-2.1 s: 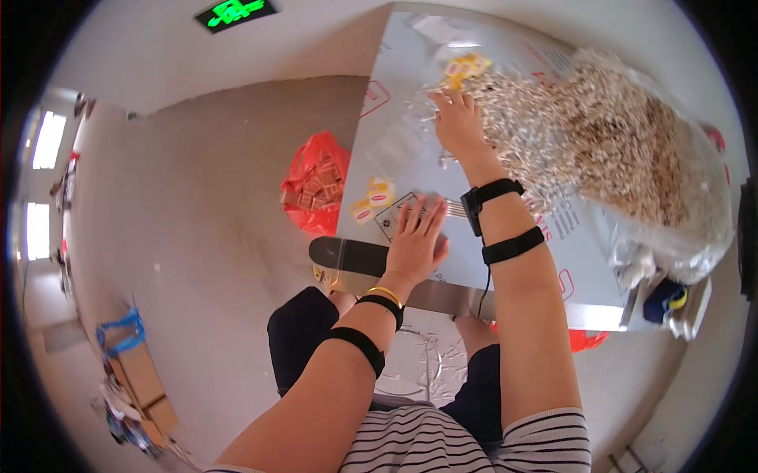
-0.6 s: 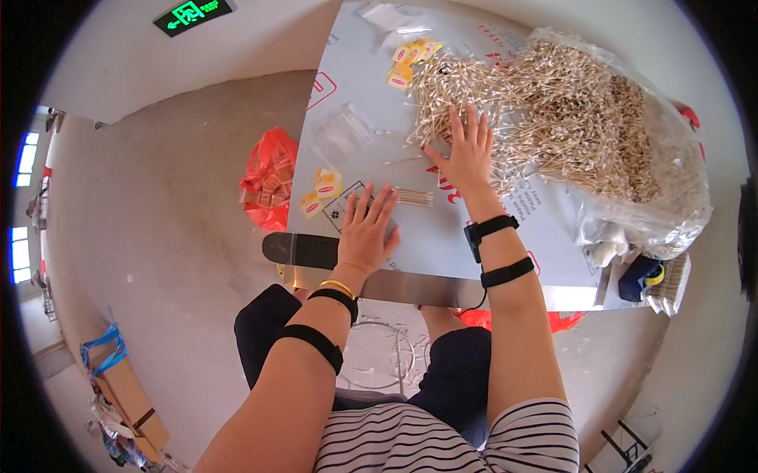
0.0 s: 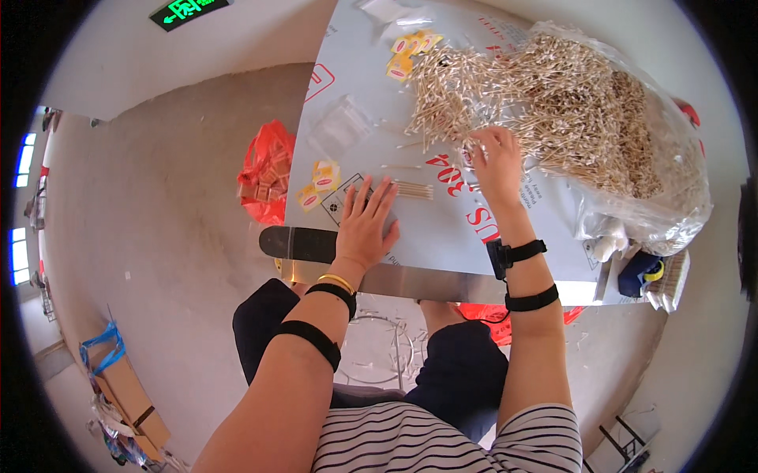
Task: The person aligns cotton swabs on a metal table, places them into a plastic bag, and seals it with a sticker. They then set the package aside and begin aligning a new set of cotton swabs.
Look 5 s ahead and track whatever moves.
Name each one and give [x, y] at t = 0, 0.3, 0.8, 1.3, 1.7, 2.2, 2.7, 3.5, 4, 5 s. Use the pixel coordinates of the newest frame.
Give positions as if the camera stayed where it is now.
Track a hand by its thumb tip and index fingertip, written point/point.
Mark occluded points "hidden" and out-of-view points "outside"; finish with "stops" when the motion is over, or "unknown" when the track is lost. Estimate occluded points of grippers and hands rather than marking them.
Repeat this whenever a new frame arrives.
right hand: [478, 148]/[470, 131] [435, 124]/[422, 114] [425, 114]/[422, 111] [349, 128]/[345, 120] [282, 200]/[265, 173] [481, 180]/[478, 172] [468, 190]/[464, 177] [445, 170]/[451, 167] [452, 176]/[452, 166] [465, 166]/[467, 161]

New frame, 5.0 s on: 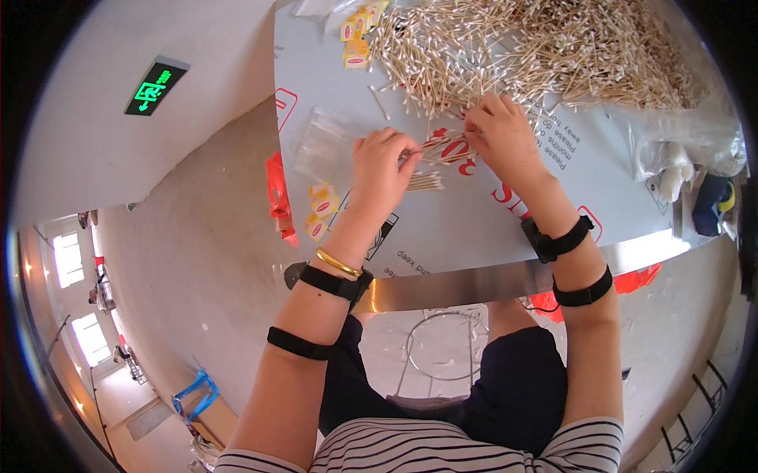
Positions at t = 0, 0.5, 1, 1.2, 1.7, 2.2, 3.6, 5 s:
bunch of aligned cotton swabs: [422, 181] [422, 181] [422, 181] [422, 181] [422, 181] [422, 181] [423, 175] [427, 204]
left hand: [415, 155]/[414, 151] [386, 164]/[384, 152] [401, 163]/[400, 159] [399, 163]/[397, 161] [387, 148]/[383, 145] [366, 185]/[362, 165] [404, 163]/[414, 151] [401, 211]/[385, 169]
right hand: [473, 132]/[472, 125] [473, 159]/[473, 146] [474, 154]/[475, 148] [473, 154]/[475, 148] [451, 158]/[452, 152] [440, 151]/[439, 146] [472, 154]/[458, 144] [454, 184]/[433, 155]

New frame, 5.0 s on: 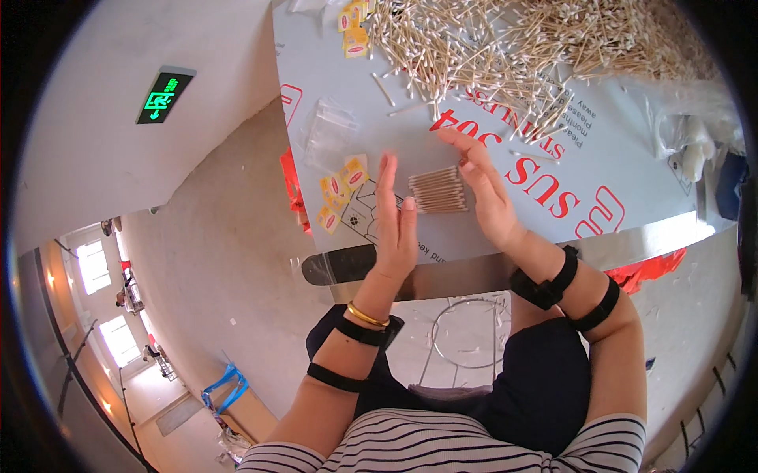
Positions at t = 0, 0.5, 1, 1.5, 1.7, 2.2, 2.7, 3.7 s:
left hand: [411, 199]/[392, 156] [426, 197]/[418, 158] [415, 160]/[408, 129] [406, 119]/[406, 111] [405, 118]/[406, 110] [398, 118]/[406, 110] [420, 155]/[423, 148] [442, 154]/[438, 137]
right hand: [463, 168]/[440, 139] [466, 163]/[443, 140] [481, 150]/[464, 123] [456, 130]/[435, 109] [458, 146]/[449, 132] [471, 165]/[451, 147] [484, 163]/[466, 144] [506, 136]/[498, 119]

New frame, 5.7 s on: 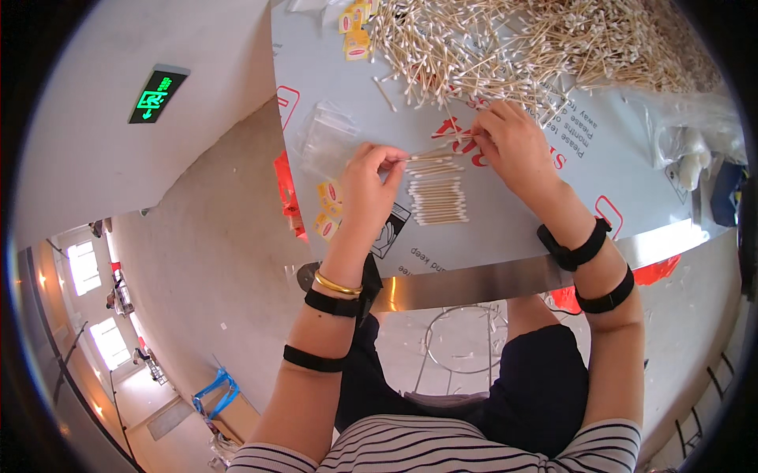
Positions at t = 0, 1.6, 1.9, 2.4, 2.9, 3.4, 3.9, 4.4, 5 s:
left hand: [401, 164]/[401, 158] [419, 132]/[413, 130] [415, 138]/[415, 133] [423, 170]/[443, 156] [407, 155]/[419, 133] [392, 159]/[420, 129] [426, 177]/[421, 134] [417, 174]/[396, 133] [430, 183]/[412, 140]
right hand: [482, 135]/[480, 130] [471, 137]/[473, 134] [472, 135]/[473, 133] [479, 161]/[469, 154] [490, 321]/[494, 312] [466, 277]/[457, 274] [491, 179]/[481, 143] [490, 169]/[476, 135] [492, 141]/[492, 137]

